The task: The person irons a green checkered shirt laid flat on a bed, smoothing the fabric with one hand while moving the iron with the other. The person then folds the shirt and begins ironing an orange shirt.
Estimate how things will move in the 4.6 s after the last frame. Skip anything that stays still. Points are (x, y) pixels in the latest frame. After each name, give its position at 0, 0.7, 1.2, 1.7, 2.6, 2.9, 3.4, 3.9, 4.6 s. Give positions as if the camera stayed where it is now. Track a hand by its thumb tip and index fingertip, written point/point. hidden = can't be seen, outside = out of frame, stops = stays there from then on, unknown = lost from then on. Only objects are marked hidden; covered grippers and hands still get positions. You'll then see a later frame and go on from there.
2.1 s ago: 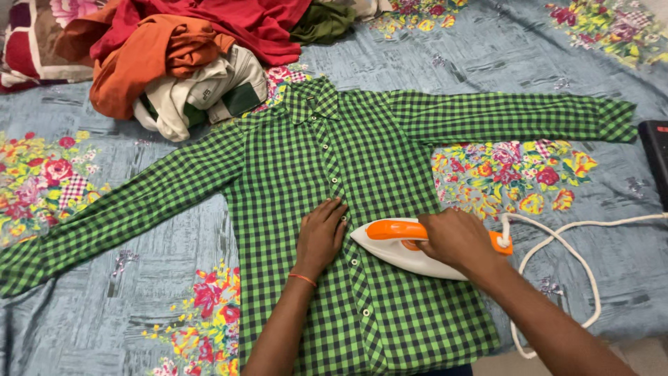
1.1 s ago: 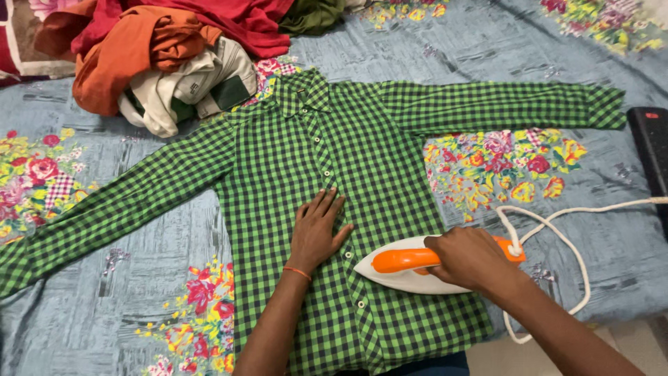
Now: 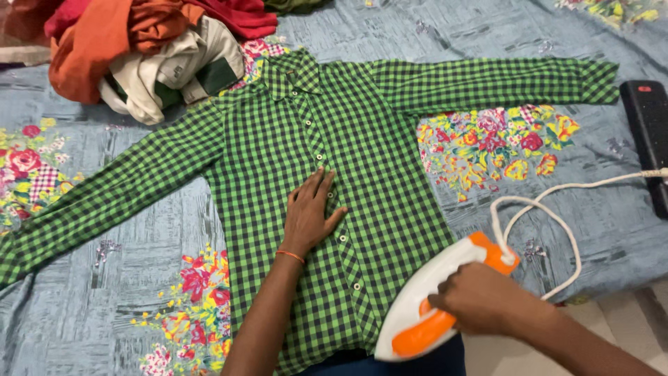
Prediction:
white and orange iron: (444, 298) (319, 256) (297, 237) (285, 232) (286, 172) (273, 148) (269, 143) (275, 187) (276, 284)
left hand: (345, 207)/(331, 173) (242, 203)/(231, 181) (229, 203)/(229, 182) (219, 192)/(220, 180) (223, 187)/(216, 159) (224, 188)/(210, 154) (216, 186)/(201, 154) (213, 188)/(201, 153) (223, 209)/(222, 192)
right hand: (455, 318)/(436, 301) (299, 238)/(318, 222) (273, 233)/(283, 213) (259, 212)/(275, 194) (274, 142)/(291, 108) (260, 118)/(274, 90) (246, 113)/(254, 87) (252, 159)/(256, 126) (273, 270)/(257, 230)

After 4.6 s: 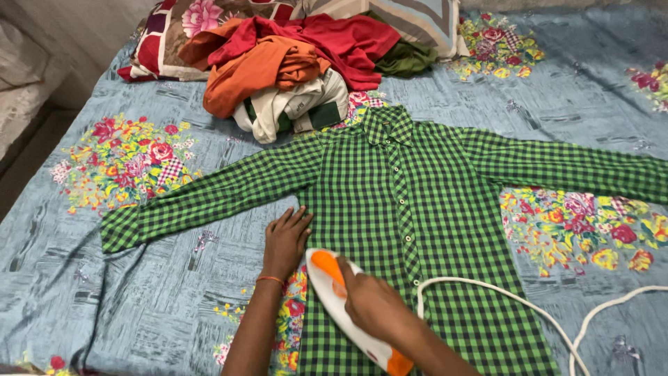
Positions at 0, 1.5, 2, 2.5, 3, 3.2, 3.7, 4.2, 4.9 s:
white and orange iron: (353, 311) (456, 216) (445, 203) (443, 197) (477, 241) (483, 255) (489, 279) (497, 295) (505, 318)
left hand: (308, 230)/(311, 214) (410, 237)/(389, 203) (409, 238)/(398, 207) (408, 239)/(398, 207) (401, 231)/(394, 206) stops
right hand: (353, 297)/(344, 256) (455, 199)/(462, 184) (443, 185)/(451, 171) (442, 180)/(450, 167) (474, 231)/(472, 215) (481, 249)/(476, 236) (482, 269)/(487, 259) (498, 293)/(490, 278) (502, 322)/(497, 308)

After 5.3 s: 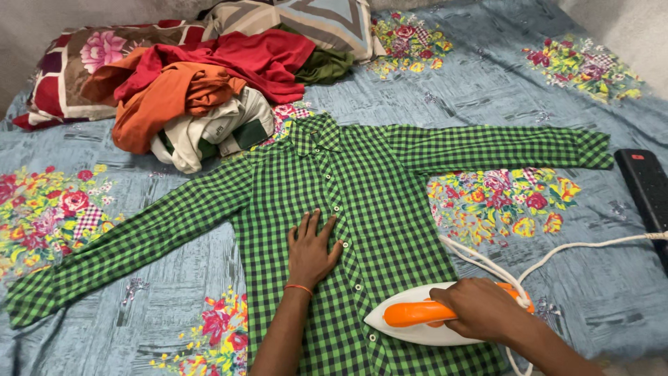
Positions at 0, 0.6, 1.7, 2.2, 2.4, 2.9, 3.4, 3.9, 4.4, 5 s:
white and orange iron: (444, 313) (444, 310) (512, 297) (569, 170) (563, 187) (565, 208) (547, 217) stops
green checkered shirt: (345, 247) (345, 247) (345, 247) (345, 247) (345, 247) (345, 247) (345, 247) (345, 247) (343, 222) (346, 234)
left hand: (341, 241)/(332, 216) (341, 240)/(333, 215) (356, 234)/(347, 209) (534, 294)/(530, 280) (543, 362)/(545, 357) (500, 275)/(498, 266) (451, 249)/(451, 237) (295, 179)/(286, 168) (260, 169)/(246, 157) (254, 172)/(243, 170)
right hand: (447, 321)/(438, 305) (439, 311)/(441, 297) (521, 303)/(519, 293) (563, 199)/(569, 195) (552, 217)/(557, 213) (541, 240)/(553, 234) (527, 266)/(538, 268) (394, 177)/(396, 163) (388, 149)/(403, 134) (404, 151)/(400, 140)

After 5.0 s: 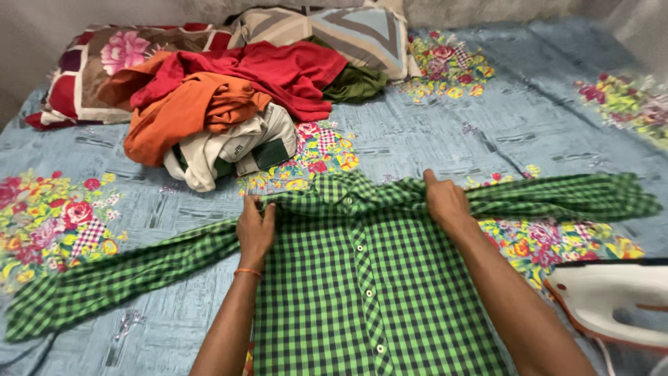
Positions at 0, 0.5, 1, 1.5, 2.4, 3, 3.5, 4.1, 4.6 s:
green checkered shirt: (367, 284) (343, 337) outside hidden outside outside (121, 369) (114, 371) (122, 369)
left hand: (271, 203)/(259, 199) (207, 218)/(203, 206) outside unknown
right hand: (435, 191)/(431, 179) (343, 220)/(339, 198) outside/(17, 340) unknown

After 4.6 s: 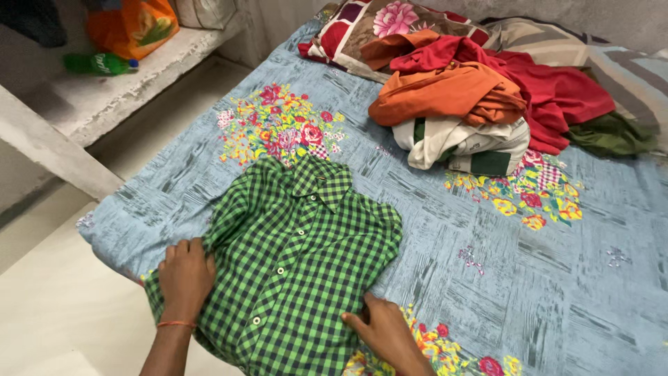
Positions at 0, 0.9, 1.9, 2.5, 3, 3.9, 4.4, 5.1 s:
green checkered shirt: (287, 269) (282, 271) (279, 271) (273, 229) stops
orange shirt: (447, 95) (447, 95) (447, 95) (447, 95) (462, 103) (468, 150) (457, 131) (466, 136)
left hand: (215, 255)/(197, 244) (270, 183)/(257, 177) (265, 222)/(232, 196) (448, 187)/(448, 175) (457, 141)/(457, 135) (444, 188)/(437, 174) (512, 168)/(515, 137) (505, 189)/(508, 176)
right hand: (345, 317)/(365, 318) (344, 248)/(360, 221) (308, 348)/(315, 295) (462, 195)/(454, 183) (480, 141)/(485, 135) (482, 257)/(493, 228) (526, 148)/(527, 137) (507, 143)/(513, 142)

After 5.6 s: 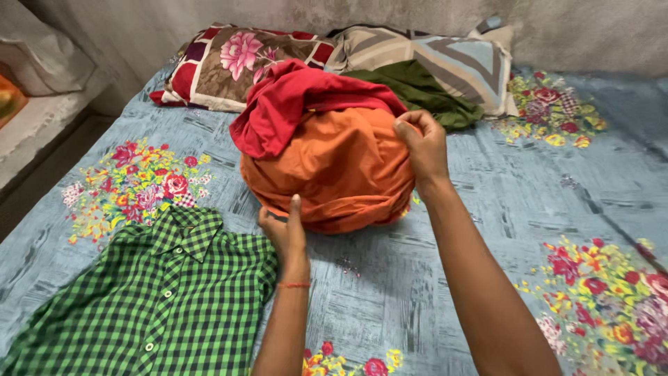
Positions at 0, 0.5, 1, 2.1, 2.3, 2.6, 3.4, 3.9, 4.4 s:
orange shirt: (329, 172) (305, 189) (386, 163) (534, 172) (585, 198) (569, 256) (584, 348) (506, 334) outside
red garment: (303, 96) (303, 96) (323, 120) (349, 108) (336, 101) (347, 111) (340, 108) stops
white garment with dark green panels: (321, 155) (321, 155) (321, 155) (312, 155) (304, 149) (311, 152) (320, 155) (326, 172) (326, 172)
left hand: (300, 195)/(267, 197) (319, 224)/(314, 215) (325, 177)/(306, 155) (319, 152)/(319, 135) (302, 138)/(296, 116) (332, 145)/(323, 124) (368, 168)/(369, 136) (443, 324)/(450, 292) (396, 274)/(398, 262)
right hand: (396, 123)/(397, 122) (342, 177)/(348, 167) (392, 140)/(374, 119) (541, 148)/(537, 136) (530, 150)/(526, 138) (490, 157)/(485, 146) (489, 230)/(477, 218) (561, 272)/(541, 259) (569, 317)/(586, 292)

